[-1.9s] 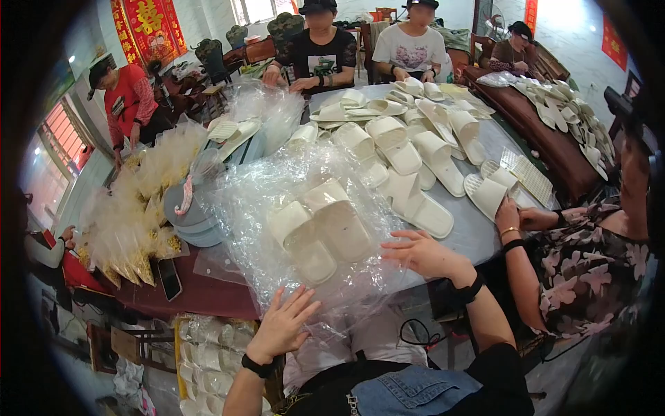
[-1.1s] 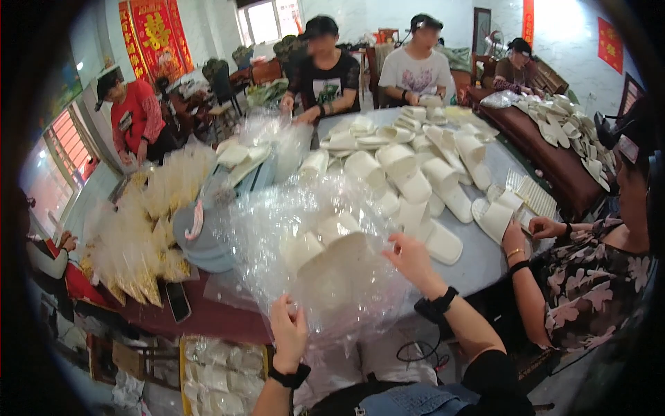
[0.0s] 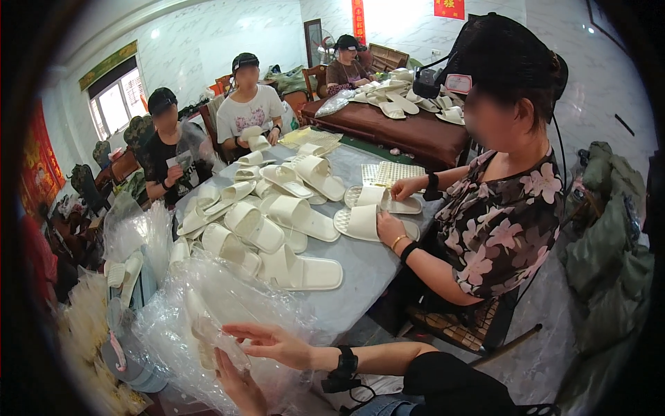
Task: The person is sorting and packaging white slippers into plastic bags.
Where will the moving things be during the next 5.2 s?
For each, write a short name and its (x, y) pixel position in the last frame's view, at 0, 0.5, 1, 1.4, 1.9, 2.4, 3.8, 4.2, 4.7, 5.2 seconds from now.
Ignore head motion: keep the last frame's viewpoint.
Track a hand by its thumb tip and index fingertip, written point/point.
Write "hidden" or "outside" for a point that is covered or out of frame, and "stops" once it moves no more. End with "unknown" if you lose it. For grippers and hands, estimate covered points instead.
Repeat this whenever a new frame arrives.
bagged pair of white slippers: (213, 335) (206, 342) (178, 409) hidden hidden outside outside outside outside outside
left hand: (247, 368)/(220, 349) (209, 378)/(196, 361) outside unknown
right hand: (245, 351)/(225, 326) (258, 363)/(238, 346) (268, 359)/(249, 351) (273, 347)/(250, 343) (275, 340)/(252, 338) (275, 338)/(256, 332) (278, 341)/(258, 335) (273, 344)/(255, 337) (267, 362)/(247, 355) (268, 362)/(246, 351)

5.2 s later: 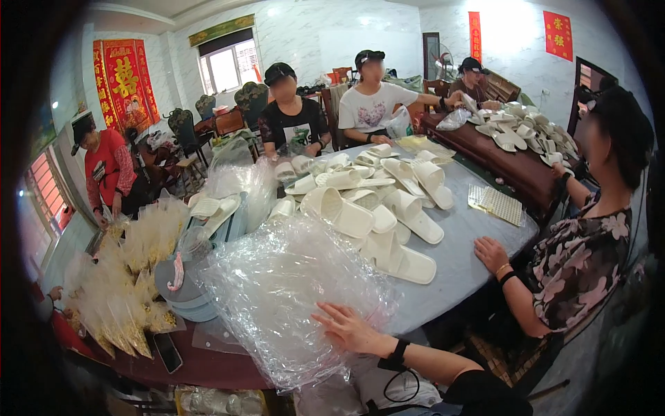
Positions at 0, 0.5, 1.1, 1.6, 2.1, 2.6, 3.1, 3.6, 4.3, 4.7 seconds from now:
right hand: (328, 332)/(314, 314) (349, 312)/(330, 302) stops

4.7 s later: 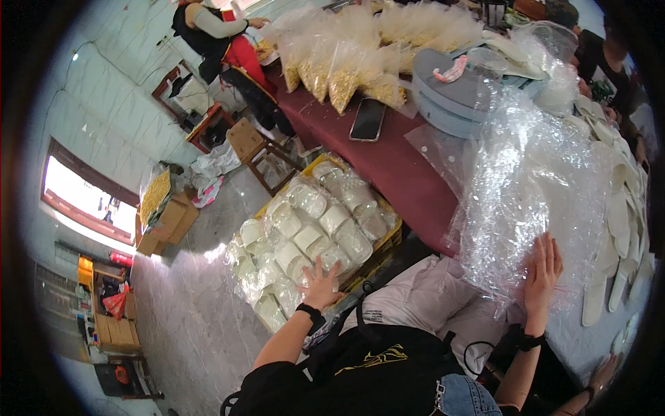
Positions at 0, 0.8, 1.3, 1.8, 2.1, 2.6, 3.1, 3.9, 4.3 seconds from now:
pair of white slippers: hidden (602, 191) (602, 191) (602, 191) (593, 183) (606, 181) (642, 224) (516, 318) (511, 315)
left hand: (347, 296)/(339, 263) (483, 281)/(510, 253) (487, 268)/(511, 241) (476, 280)/(504, 252) (476, 281)/(506, 252) (481, 283)/(507, 254) (497, 256)/(516, 243) (517, 251)/(528, 216) (493, 235)/(529, 214)
right hand: (536, 260)/(540, 239) (533, 256)/(546, 233) (617, 196)/(620, 186) (597, 185)/(600, 174) (592, 182)/(596, 175) (599, 191)/(596, 187) (645, 250)/(641, 244) (530, 357)/(524, 342) (522, 342)/(515, 332)

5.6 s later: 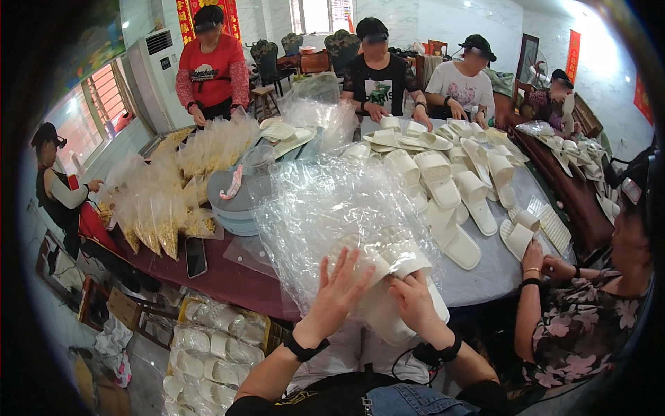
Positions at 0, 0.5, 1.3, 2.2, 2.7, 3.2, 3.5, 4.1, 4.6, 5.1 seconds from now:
pair of white slippers: (387, 276) (373, 262) (342, 265) (342, 260) (358, 236) (362, 222) (369, 237) (369, 237) (369, 237) (364, 243)
clear plastic bag: (343, 234) (340, 235) (322, 239) (329, 238) (347, 239) (354, 230) (358, 240) stops
left hand: (350, 292)/(373, 267) (360, 290)/(381, 266) (372, 304)/(379, 274) (397, 322)/(410, 305) (336, 327)/(358, 303) (337, 315)/(345, 284) (323, 316)/(330, 293) (315, 311)/(328, 297) (313, 280)/(319, 283) (313, 269)/(318, 272)
right hand: (392, 292)/(387, 277) (377, 282)/(371, 266) (363, 304)/(355, 282) (364, 300)/(361, 280) (357, 265)/(359, 245) (350, 241)/(351, 218) (378, 308)/(372, 289) (422, 295)/(404, 281) (411, 306)/(405, 282) (408, 294)/(403, 288)

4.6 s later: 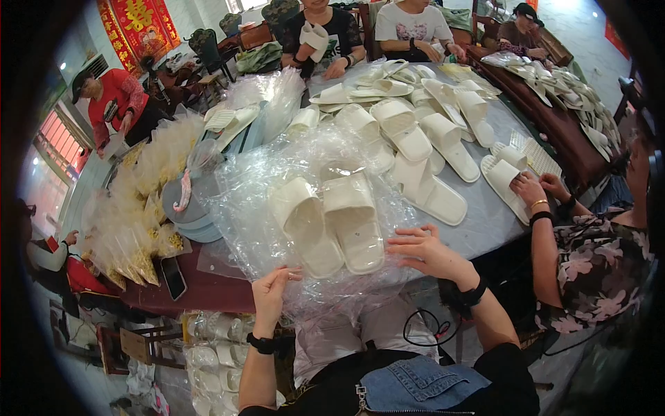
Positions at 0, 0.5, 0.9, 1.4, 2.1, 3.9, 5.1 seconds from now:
pair of white slippers: (328, 220) (326, 225) (324, 219) (321, 214) (301, 225) (244, 409) hidden
clear plastic bag: (320, 227) (319, 226) (317, 220) (317, 211) (303, 223) (243, 409) hidden
left hand: (288, 272)/(295, 273) (287, 259)/(293, 260) (284, 257)/(285, 255) (336, 283)/(342, 261) (311, 264)/(314, 230) (243, 409)/(224, 406) (324, 299)/(318, 262)
right hand: (400, 276)/(387, 252) (393, 265)/(387, 260) (383, 235)/(386, 228) (374, 227)/(380, 226) (376, 235)/(373, 224) (356, 262)/(347, 242) (407, 131)/(412, 106)

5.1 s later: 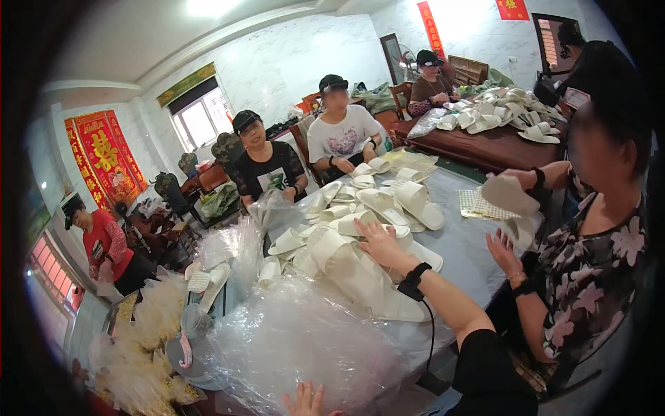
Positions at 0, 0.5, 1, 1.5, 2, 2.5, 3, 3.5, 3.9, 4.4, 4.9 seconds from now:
pair of white slippers: (351, 262) (345, 258) (364, 250) (406, 329) (382, 373) (392, 375) (393, 375) (381, 390) (368, 373) (354, 365) (360, 364)
left hand: (338, 412)/(319, 386) (330, 405)/(323, 387) (346, 411)/(330, 383) (334, 395)/(312, 379) (326, 395)/(309, 380) (313, 391)/(307, 384) (339, 402)/(320, 377) (292, 390)/(295, 379) (318, 397)/(311, 380) (324, 395)/(320, 377) (282, 390)/(278, 372)
right hand: (360, 246)/(356, 221) (361, 272)/(350, 270) (374, 263)/(372, 259) (424, 346)/(403, 329) (403, 385)/(395, 382) (415, 385)/(398, 384) (420, 379)/(399, 382) (407, 396)/(387, 398) (388, 380)/(376, 380) (369, 373)/(363, 372) (382, 373)/(378, 372)

